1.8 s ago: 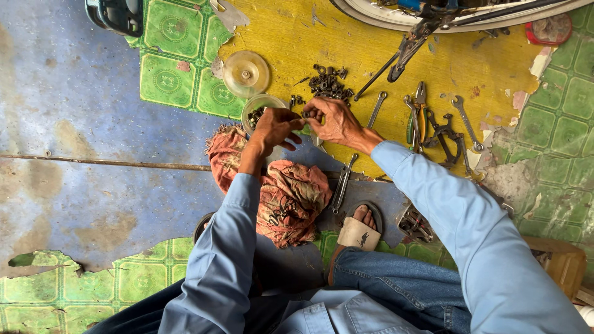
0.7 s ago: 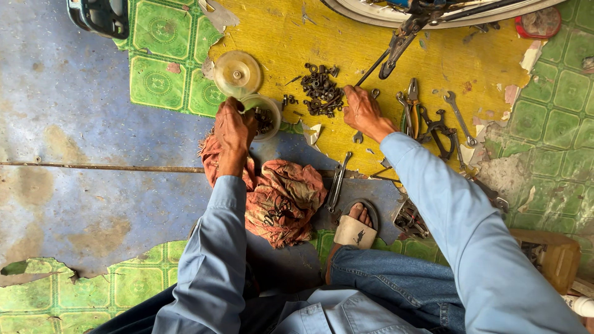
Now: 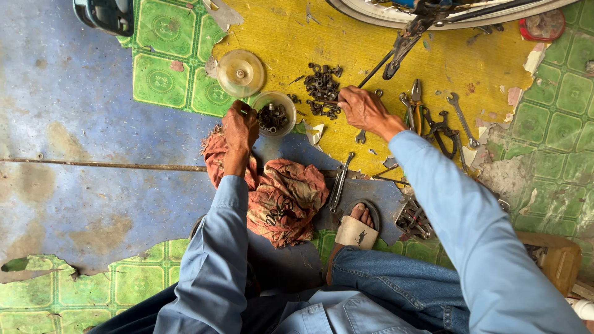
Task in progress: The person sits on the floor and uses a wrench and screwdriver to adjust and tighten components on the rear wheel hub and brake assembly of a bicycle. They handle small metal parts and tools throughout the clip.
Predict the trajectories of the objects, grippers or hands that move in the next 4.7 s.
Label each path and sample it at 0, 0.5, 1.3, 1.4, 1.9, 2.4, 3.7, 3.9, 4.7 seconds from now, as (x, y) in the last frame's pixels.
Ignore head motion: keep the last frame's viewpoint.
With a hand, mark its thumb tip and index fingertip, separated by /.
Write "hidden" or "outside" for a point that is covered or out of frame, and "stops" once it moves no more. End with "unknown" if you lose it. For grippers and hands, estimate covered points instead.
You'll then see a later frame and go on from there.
left hand: (252, 107)/(248, 106) (255, 106)/(252, 105) (252, 102)/(246, 100) (261, 98)/(247, 91) (341, 79)/(333, 100) (383, 61)/(374, 80) (354, 104)/(349, 104) (353, 106)/(348, 105) (337, 143)/(329, 138)
right hand: (337, 98)/(340, 102) (318, 80)/(321, 72) (318, 107)/(320, 106) (317, 102)/(321, 99) (351, 84)/(350, 79) outside outside outside outside

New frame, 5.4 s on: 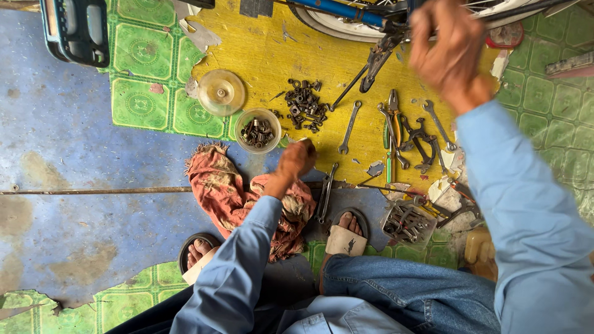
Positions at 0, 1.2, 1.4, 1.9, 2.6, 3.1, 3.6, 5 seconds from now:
left hand: (318, 150)/(310, 148) (255, 118)/(249, 115) (262, 118)/(254, 115) (313, 110)/(319, 124) (324, 112)/(319, 128) (324, 129)/(315, 136) stops
right hand: (424, 20)/(421, 26) (316, 117)/(311, 121) (317, 120)/(319, 122) (317, 103)/(313, 95) outside outside outside outside

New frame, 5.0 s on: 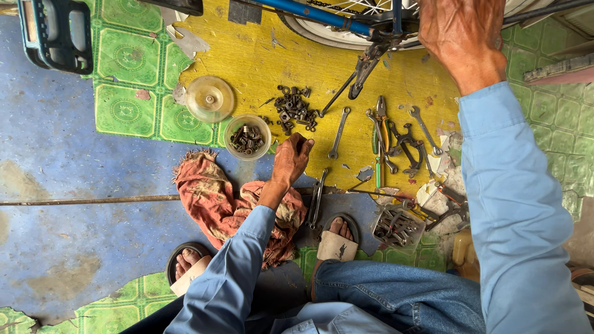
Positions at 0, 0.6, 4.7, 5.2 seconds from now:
left hand: (312, 141)/(304, 146) (310, 142)/(304, 146) (302, 173)/(294, 168) (302, 173)/(295, 168)
right hand: (441, 3)/outside (437, 14)/(446, 2) (451, 15)/(457, 24) (434, 27)/(438, 35)

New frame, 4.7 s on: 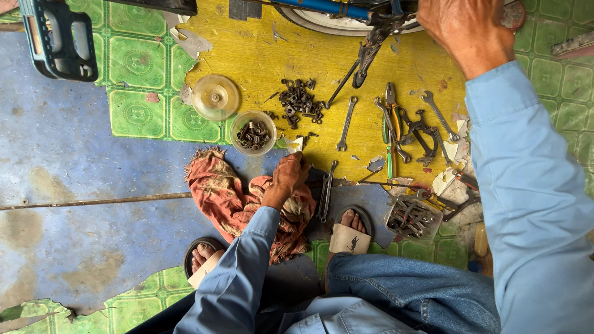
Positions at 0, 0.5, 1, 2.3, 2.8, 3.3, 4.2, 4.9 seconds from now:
small metal bolt: hidden hidden hidden (306, 143) (301, 142) (321, 121) (306, 147) (305, 144)
left hand: (310, 166)/(302, 162) (310, 166)/(303, 162) (310, 166)/(303, 161) (313, 166)/(308, 164) (297, 140)/(304, 142) (317, 127)/(324, 125) (308, 153)/(302, 152) (305, 147)/(303, 146)
right hand: outside (436, 4)/(441, 12) (439, 1)/(446, 12) (323, 139)/(327, 139) (309, 133)/(306, 128) (333, 117)/(327, 111) (333, 124)/(328, 119) (320, 119)/(304, 103)

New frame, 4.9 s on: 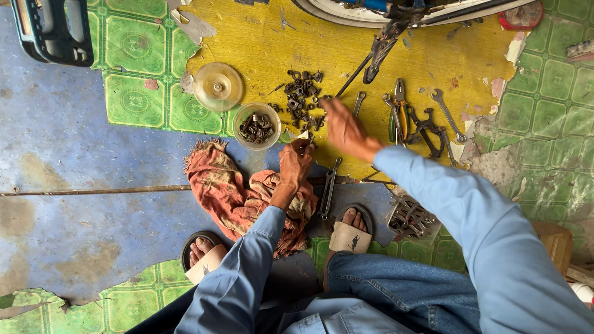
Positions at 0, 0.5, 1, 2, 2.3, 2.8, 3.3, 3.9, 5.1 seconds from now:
small metal bolt: (310, 141) (311, 141) (311, 142) (316, 125) (313, 126) (310, 127) (310, 126) hidden (259, 111)
left hand: (311, 145)/(308, 143) (311, 145)/(309, 143) (311, 145)/(309, 142) (314, 130)/(313, 133) (312, 132)/(313, 136) (309, 133)/(311, 137) (309, 134)/(310, 137) (283, 122)/(289, 124) (261, 115)/(265, 120)
right hand: (328, 116)/(312, 99) (308, 103)/(315, 86) (311, 98)/(309, 92) outside outside outside outside (393, 55)/(398, 69) (323, 111)/(324, 98)

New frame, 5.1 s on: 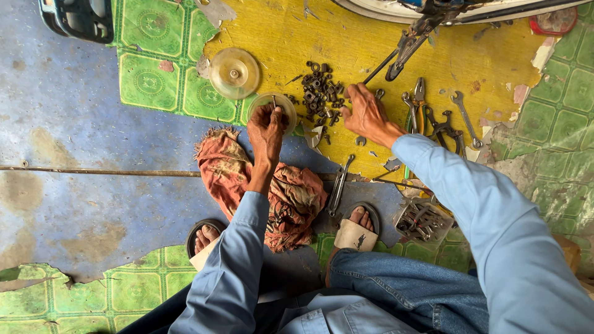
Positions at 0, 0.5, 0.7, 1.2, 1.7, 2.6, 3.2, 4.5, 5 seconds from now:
small metal bolt: (275, 102) (278, 103) (282, 104) (323, 114) (350, 108) hidden hidden hidden hidden
small metal nut: hidden hidden (331, 108) (327, 109) (363, 102) hidden hidden hidden hidden
left hand: (277, 107)/(280, 112) (281, 109)/(283, 112) (284, 112)/(284, 109) (319, 118)/(327, 121) (345, 111)/(349, 111) (345, 159)/(339, 152) (340, 161)/(338, 148) (337, 161)/(336, 149) (346, 161)/(340, 153)
right hand: (341, 107)/(342, 94) (324, 100)/(324, 95) (329, 123)/(328, 117) (329, 108)/(327, 102) (370, 94)/(372, 94) outside outside outside outside

